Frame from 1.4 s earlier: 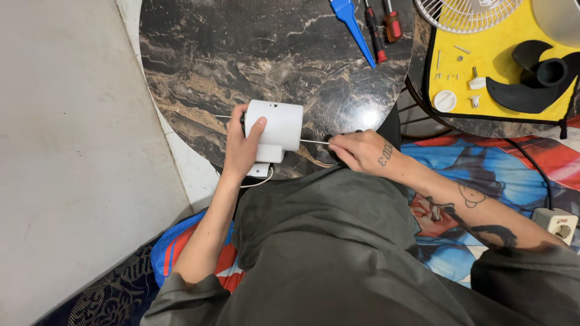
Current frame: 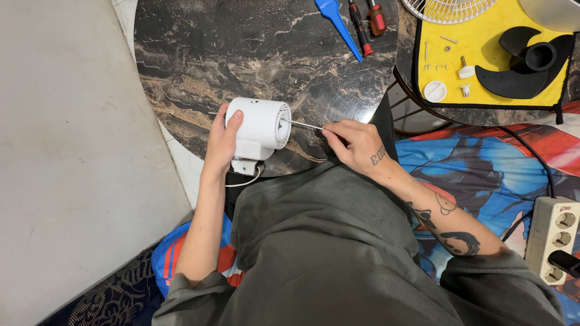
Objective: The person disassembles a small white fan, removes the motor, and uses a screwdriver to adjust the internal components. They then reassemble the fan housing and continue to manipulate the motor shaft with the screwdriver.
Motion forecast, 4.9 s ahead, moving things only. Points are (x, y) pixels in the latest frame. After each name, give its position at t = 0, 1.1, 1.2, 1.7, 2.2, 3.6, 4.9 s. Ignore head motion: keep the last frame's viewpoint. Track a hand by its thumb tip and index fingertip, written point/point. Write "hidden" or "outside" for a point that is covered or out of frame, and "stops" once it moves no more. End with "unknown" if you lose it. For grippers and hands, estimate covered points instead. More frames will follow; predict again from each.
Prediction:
white fan motor housing: (258, 125) (267, 126) (269, 125) (268, 123) (268, 123) (263, 136) (263, 136)
long red-handled screwdriver: (321, 129) (331, 122) (332, 122) (333, 118) (329, 120) (327, 120) (335, 111)
left hand: (239, 112)/(241, 105) (283, 152)/(271, 103) (284, 149)/(272, 103) (285, 150)/(271, 100) (283, 148)/(269, 101) (291, 135)/(285, 102) (305, 114)/(304, 114)
right hand: (327, 132)/(325, 126) (340, 127)/(338, 115) (339, 127)/(339, 116) (339, 122)/(341, 113) (331, 129)/(333, 119) (327, 104)/(333, 114) (356, 99)/(354, 107)

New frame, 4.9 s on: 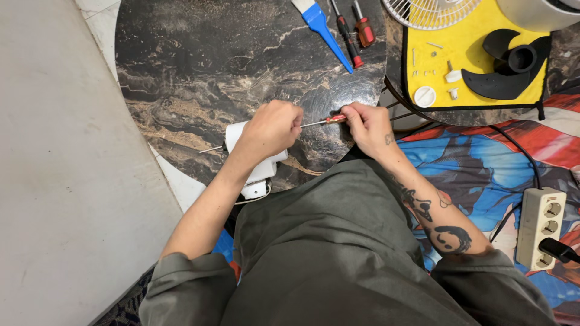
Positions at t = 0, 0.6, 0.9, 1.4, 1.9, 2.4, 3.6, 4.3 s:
white fan motor housing: (255, 152) (255, 152) (255, 152) (255, 152) (255, 152) (255, 152) (257, 147) (255, 167)
long red-handled screwdriver: (324, 121) (324, 122) (322, 119) (324, 122) (324, 120) (324, 120) (327, 118) (331, 138)
left hand: (295, 126)/(294, 126) (298, 132)/(296, 123) (295, 125)/(293, 126) (295, 125)/(293, 127) (297, 130)/(292, 126) (294, 124)/(291, 126) (270, 168)/(247, 122) (264, 194)/(247, 141)
right hand: (344, 108)/(343, 116) (343, 111)/(341, 117) (337, 126)/(338, 110) (340, 107)/(338, 114) (338, 104)/(336, 110) (340, 116)/(338, 114) (344, 111)/(339, 115) (347, 142)/(350, 131)

